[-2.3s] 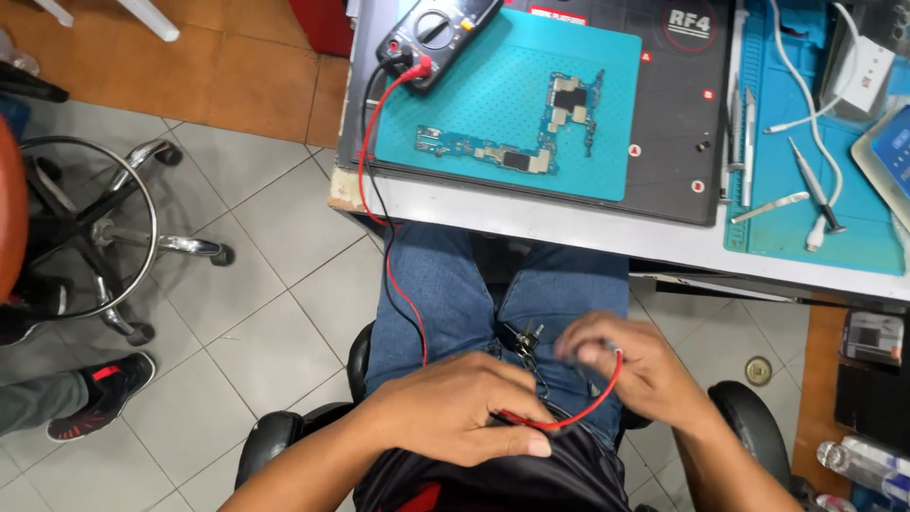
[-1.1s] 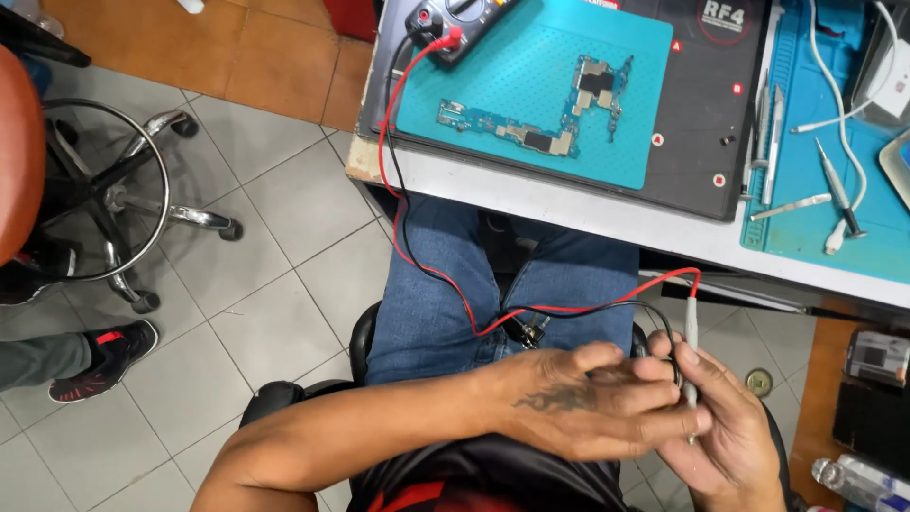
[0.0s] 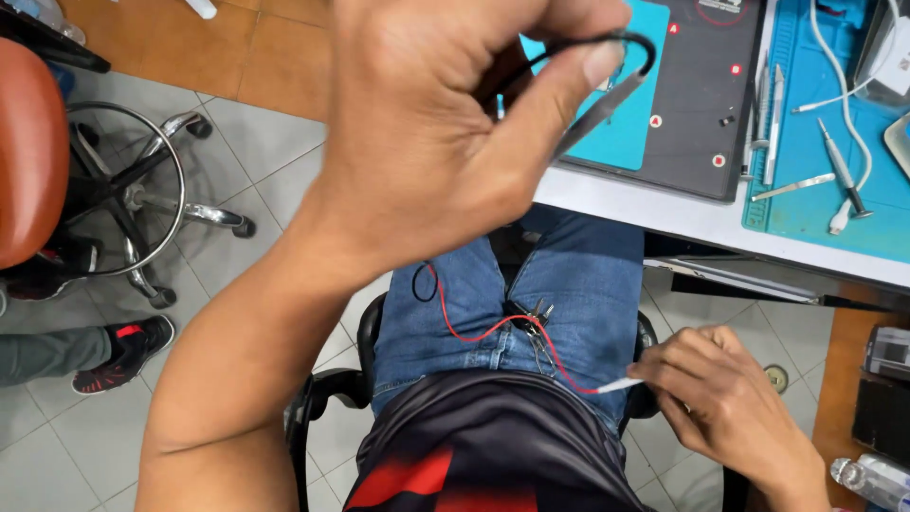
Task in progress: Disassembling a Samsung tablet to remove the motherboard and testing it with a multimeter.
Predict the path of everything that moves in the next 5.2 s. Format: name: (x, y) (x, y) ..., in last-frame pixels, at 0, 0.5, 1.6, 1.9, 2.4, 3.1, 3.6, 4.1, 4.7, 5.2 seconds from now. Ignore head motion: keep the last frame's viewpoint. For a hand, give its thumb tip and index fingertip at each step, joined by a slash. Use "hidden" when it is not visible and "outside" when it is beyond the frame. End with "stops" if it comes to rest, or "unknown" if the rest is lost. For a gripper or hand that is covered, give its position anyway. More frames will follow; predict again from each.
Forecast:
grey test probe with red lead: (621, 384) (690, 306) (698, 306) (726, 313) (741, 351) (584, 267) (630, 237) (640, 260) (519, 230) (491, 280)
grey test probe with black lead: (594, 117) (652, 329) (542, 369) (469, 334) (301, 254) (531, 252) (546, 257) (576, 215) (597, 268) (546, 315)
left hand: (628, 59)/(629, 66) (648, 337)/(641, 337) (514, 363)/(528, 356) (17, 337)/(53, 331) (299, 262)/(292, 234) (530, 266)/(514, 247) (371, 189)/(369, 188) (567, 323)/(568, 348) (463, 239)/(470, 223) (522, 250)/(537, 249)
right hand: (644, 385)/(626, 375) (681, 320)/(691, 287) (699, 323)/(699, 314) (722, 331)/(724, 321) (774, 371)/(732, 324) (570, 238)/(558, 219) (587, 223)/(577, 206) (625, 234)/(617, 219) (650, 273)/(653, 250) (617, 291)/(616, 268)

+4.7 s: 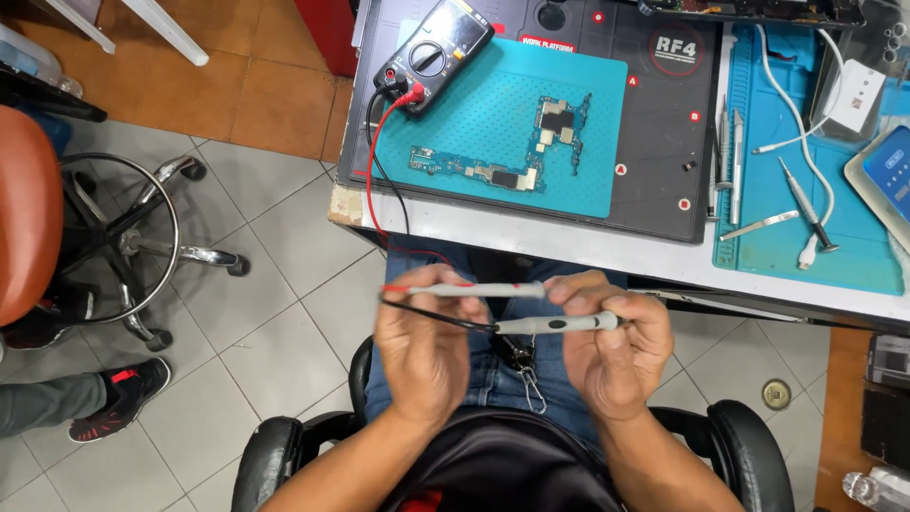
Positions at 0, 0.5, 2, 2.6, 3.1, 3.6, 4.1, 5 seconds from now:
grey test probe with red lead: (481, 290) (452, 345) (370, 247) (468, 264) (489, 271) stops
grey test probe with black lead: (557, 324) (507, 378) (751, 249) (659, 265) (656, 263) (649, 256) (627, 237) (607, 215)
left hand: (427, 300)/(435, 283) (481, 313)/(496, 312) (404, 212)/(398, 218) (494, 206)/(498, 213) (529, 206)/(529, 218) (537, 212)/(531, 220) stops
right hand: (608, 328)/(608, 307) (574, 350)/(570, 329) (717, 221)/(702, 201) (603, 217)/(623, 214) (602, 212)/(617, 212) (578, 204)/(602, 202) (553, 185)/(573, 189) (529, 171)/(543, 179)

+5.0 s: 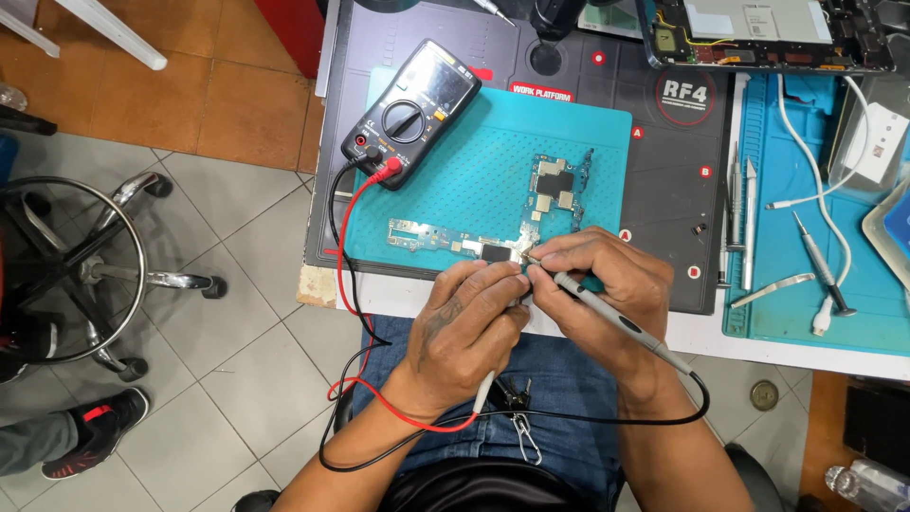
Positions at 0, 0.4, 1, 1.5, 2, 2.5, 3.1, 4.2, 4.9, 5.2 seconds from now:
grey test probe with red lead: (486, 385) (486, 386) (486, 387) (476, 387) (463, 385) (464, 384) (458, 385) (473, 390) (481, 390) (482, 388)
grey test probe with black lead: (617, 317) (620, 318) (619, 316) (646, 329) (518, 171) (502, 136) (499, 142) (669, 363) (612, 339) (610, 342)
black digital multimeter: (411, 112) (411, 112) (411, 112) (411, 112) (411, 112) (431, 136) (425, 136) (417, 128) stops
left hand: (538, 304)/(530, 307) (535, 303)/(529, 309) (535, 303)/(530, 309) (521, 305)/(522, 313) (496, 306)/(509, 312) (495, 307)/(509, 315) (487, 311)/(504, 318) (517, 306)/(518, 312) (533, 302)/(530, 306) (533, 303)/(531, 305)
right hand: (527, 258)/(543, 269) (526, 258)/(542, 268) (524, 257)/(540, 267) (551, 264)/(572, 265) (457, 144)/(469, 58) (458, 169)/(460, 66) (455, 165)/(456, 73) (594, 307)/(597, 281) (535, 268)/(550, 277) (541, 257)/(550, 270)

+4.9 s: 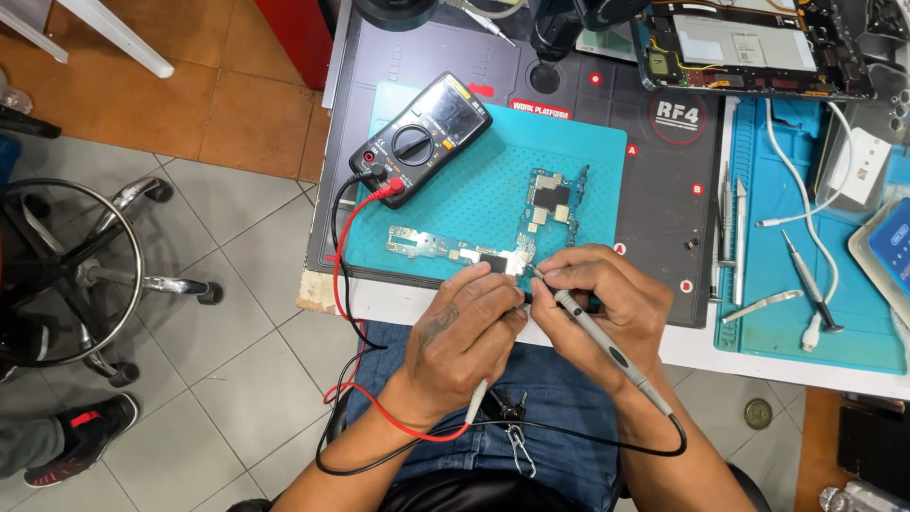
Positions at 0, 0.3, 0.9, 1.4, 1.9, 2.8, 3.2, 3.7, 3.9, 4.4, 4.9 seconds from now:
grey test probe with black lead: (607, 347) (605, 351) (602, 341) (604, 341) (605, 340) (604, 339) (608, 340) (608, 339) (608, 339) (609, 337) (618, 332)
right hand: (533, 276)/(547, 285) (538, 266)/(547, 279) (539, 261)/(548, 273) (540, 263)/(549, 275) (540, 261)/(550, 275) (539, 263)/(547, 272) (540, 262)/(550, 271) (540, 261)/(550, 271) (540, 262)/(550, 271) (540, 261)/(549, 270) (545, 261)/(557, 268)

